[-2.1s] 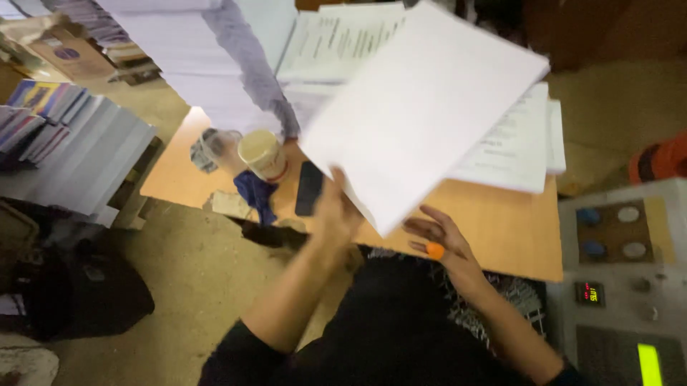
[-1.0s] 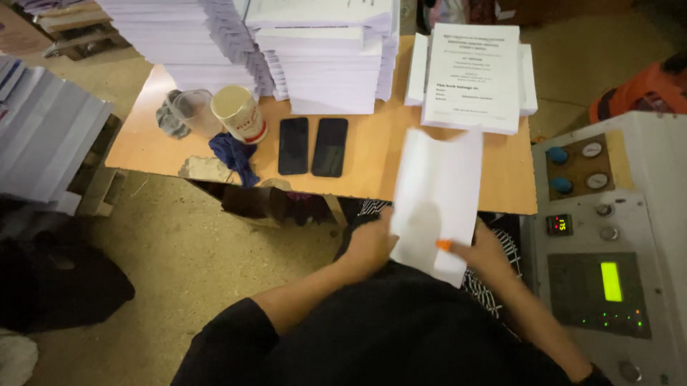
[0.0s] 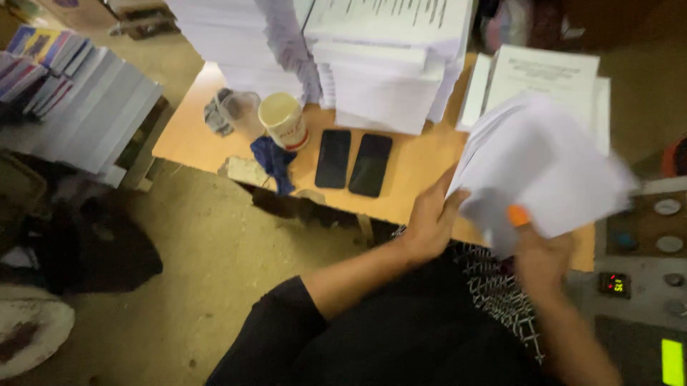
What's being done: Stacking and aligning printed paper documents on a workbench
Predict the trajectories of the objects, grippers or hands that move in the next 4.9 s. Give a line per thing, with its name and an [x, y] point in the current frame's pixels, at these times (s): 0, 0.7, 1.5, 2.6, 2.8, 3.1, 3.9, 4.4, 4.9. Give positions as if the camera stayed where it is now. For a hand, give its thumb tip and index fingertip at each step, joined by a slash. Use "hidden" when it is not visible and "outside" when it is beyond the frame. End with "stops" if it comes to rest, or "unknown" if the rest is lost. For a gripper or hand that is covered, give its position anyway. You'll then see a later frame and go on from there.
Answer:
bundle of printed white sheets: [537, 172] [519, 180] [455, 230] [506, 211] [514, 191] [509, 192] [517, 193] [515, 193] [492, 229]
left hand: [463, 191]/[462, 167] [455, 198]/[449, 175] [424, 255]/[440, 245] [435, 183]/[427, 159] [437, 165]/[431, 143] [437, 176]/[421, 148] [441, 177]/[431, 159] [433, 184]/[427, 163] [436, 226]/[426, 211]
right hand: [515, 217]/[530, 204] [499, 213]/[507, 202] [511, 260]/[493, 259] [543, 224]/[574, 199] [549, 204]/[574, 194] [536, 216]/[567, 193] [545, 212]/[567, 196] [539, 213]/[556, 202] [532, 234]/[578, 219]

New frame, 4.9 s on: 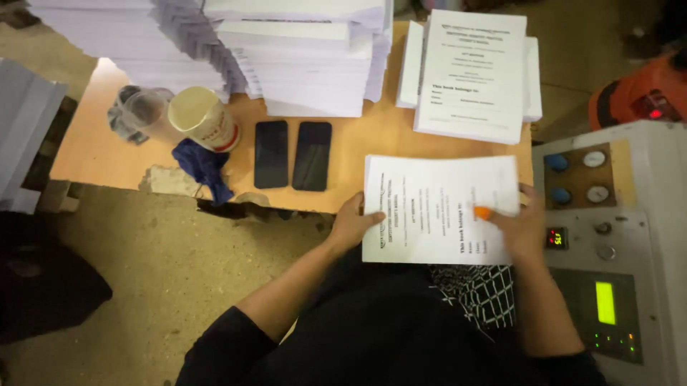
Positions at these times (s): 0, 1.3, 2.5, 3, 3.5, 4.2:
bundle of printed white sheets: [440, 209] [507, 136] [496, 35] [485, 63] stops
bundle of printed white sheets: [295, 6] [295, 6] [295, 6] [295, 6] outside outside
left hand: [386, 214]/[375, 197] [427, 134]/[424, 118] [437, 90]/[446, 53] [338, 22]/outside [330, 1]/outside [362, 118]/[361, 101]
right hand: [478, 209]/[519, 187] [565, 171]/[574, 173] [564, 93]/[575, 75] [473, 88]/[484, 60] outside [479, 18]/[498, 2]

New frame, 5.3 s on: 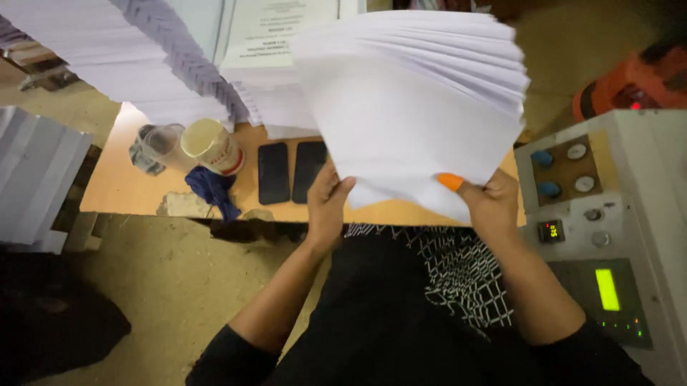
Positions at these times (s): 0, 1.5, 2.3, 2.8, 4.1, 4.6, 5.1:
bundle of printed white sheets: [413, 113] [416, 219] [444, 177] [454, 162] [434, 211] [431, 218] [459, 232]
left hand: [356, 178]/[346, 156] [385, 265]/[406, 244] [370, 173]/[361, 157] [377, 170]/[363, 155] [385, 221]/[376, 213] [384, 225]/[377, 212] [401, 200]/[409, 184]
right hand: [443, 177]/[450, 160] [464, 248]/[457, 240] [488, 189]/[512, 157] [483, 176]/[501, 161] [466, 209]/[511, 176] [466, 203]/[480, 177] [533, 251]/[524, 247]

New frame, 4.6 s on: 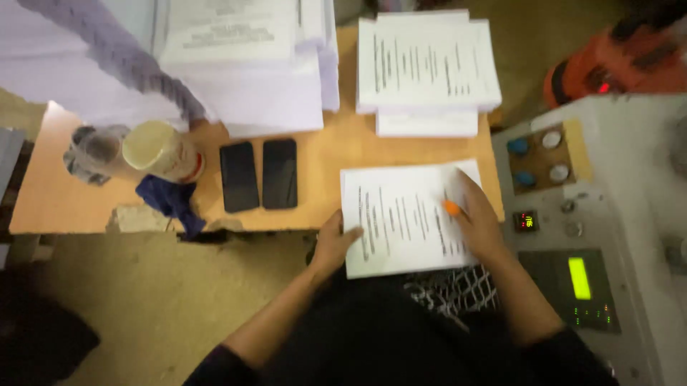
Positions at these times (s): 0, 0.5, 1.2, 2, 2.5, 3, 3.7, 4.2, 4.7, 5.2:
bundle of printed white sheets: [411, 218] [440, 232] [449, 74] [430, 60] [433, 66] stops
bundle of printed white sheets: [229, 24] [229, 24] [229, 24] [229, 24] [229, 24] outside [341, 170] [375, 242] [365, 219] [410, 163]
left hand: [362, 227]/[355, 211] [380, 203]/[388, 183] [350, 172]/[355, 167] [351, 174]/[356, 170] [278, 85]/[262, 28] [234, 45]/[231, 36] [276, 218]/[276, 207] [350, 281]/[331, 253] [329, 247]/[317, 227] [364, 194]/[353, 163]
right hand: [447, 204]/[461, 175] [512, 248]/[503, 242] [475, 135]/[474, 130] [457, 99]/[464, 103] [477, 162]/[467, 157] [462, 185]/[454, 178] [368, 268]/[359, 227] [406, 294]/[416, 264] [387, 254]/[397, 224] [403, 193]/[410, 177]

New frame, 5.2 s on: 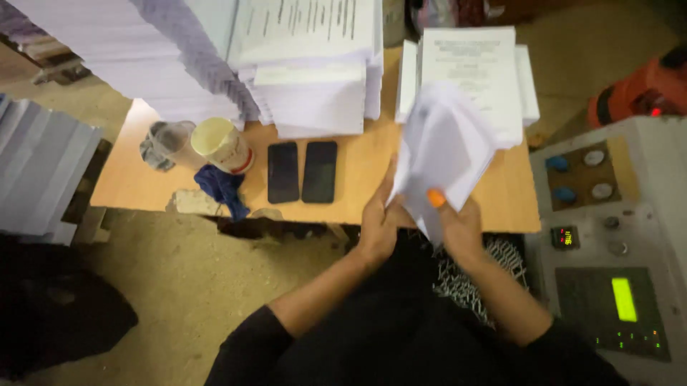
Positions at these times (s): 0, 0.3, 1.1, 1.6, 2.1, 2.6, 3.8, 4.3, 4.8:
bundle of printed white sheets: [442, 159] [437, 158] [413, 221] [460, 169] [446, 187] [452, 176] [470, 71] stops
left hand: [397, 185]/[389, 158] [392, 191]/[386, 177] [379, 258]/[399, 239] [349, 170]/[348, 148] [375, 186]/[359, 162] [380, 182]/[363, 167] [426, 72]/[404, 68] [415, 75]/[401, 69] [425, 82]/[398, 69]
right hand: [434, 189]/[441, 175] [435, 193]/[452, 173] [468, 233]/[455, 230] [511, 200]/[520, 180] [486, 201]/[506, 173] [481, 192]/[497, 178] [501, 77]/[524, 65] [427, 79]/[430, 55] [503, 81]/[527, 55]

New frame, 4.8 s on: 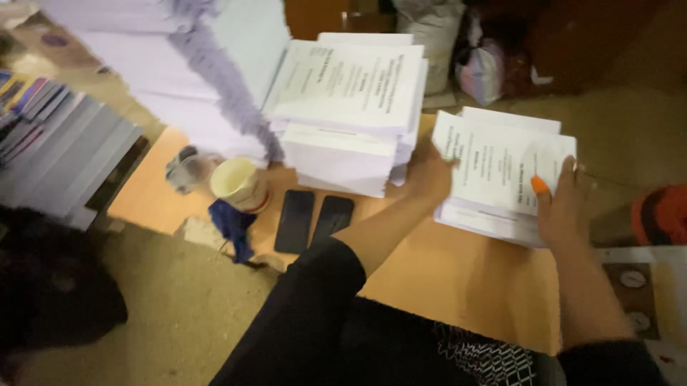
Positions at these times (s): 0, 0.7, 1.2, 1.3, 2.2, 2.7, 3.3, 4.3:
bundle of printed white sheets: [346, 84] [346, 84] [341, 75] [339, 74] [383, 292] [397, 267] [464, 202] [420, 303]
left hand: [456, 161]/[431, 142] [346, 125]/[339, 97] [327, 117]/[328, 107] [331, 125]/[331, 111] [347, 352]/[331, 335] [351, 323]/[344, 308] [387, 255]/[389, 242] [374, 349]/[399, 334]
right hand: [541, 182]/[571, 160] [446, 239]/[457, 200] [373, 114]/[360, 89] [372, 108]/[367, 96] outside/[412, 376] [409, 345]/[417, 319] [451, 281]/[461, 265] [470, 356]/[465, 344]

